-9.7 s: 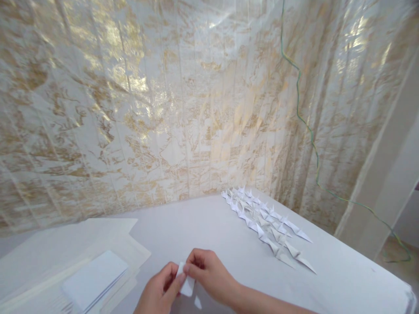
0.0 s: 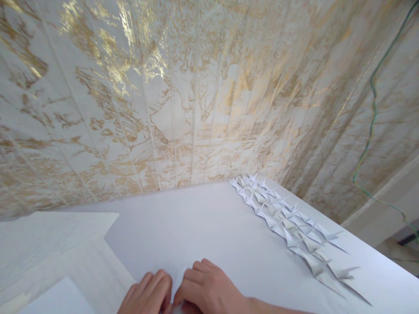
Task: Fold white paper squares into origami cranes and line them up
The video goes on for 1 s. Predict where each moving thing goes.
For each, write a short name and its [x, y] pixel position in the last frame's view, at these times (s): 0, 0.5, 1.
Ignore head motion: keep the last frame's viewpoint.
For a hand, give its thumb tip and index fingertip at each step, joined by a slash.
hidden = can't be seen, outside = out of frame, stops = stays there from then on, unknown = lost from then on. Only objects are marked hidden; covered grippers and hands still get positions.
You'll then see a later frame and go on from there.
small folded white paper: [177, 301] [173, 308] [171, 307]
right hand: [177, 310]/[178, 303] outside/[190, 313] outside/[178, 313]

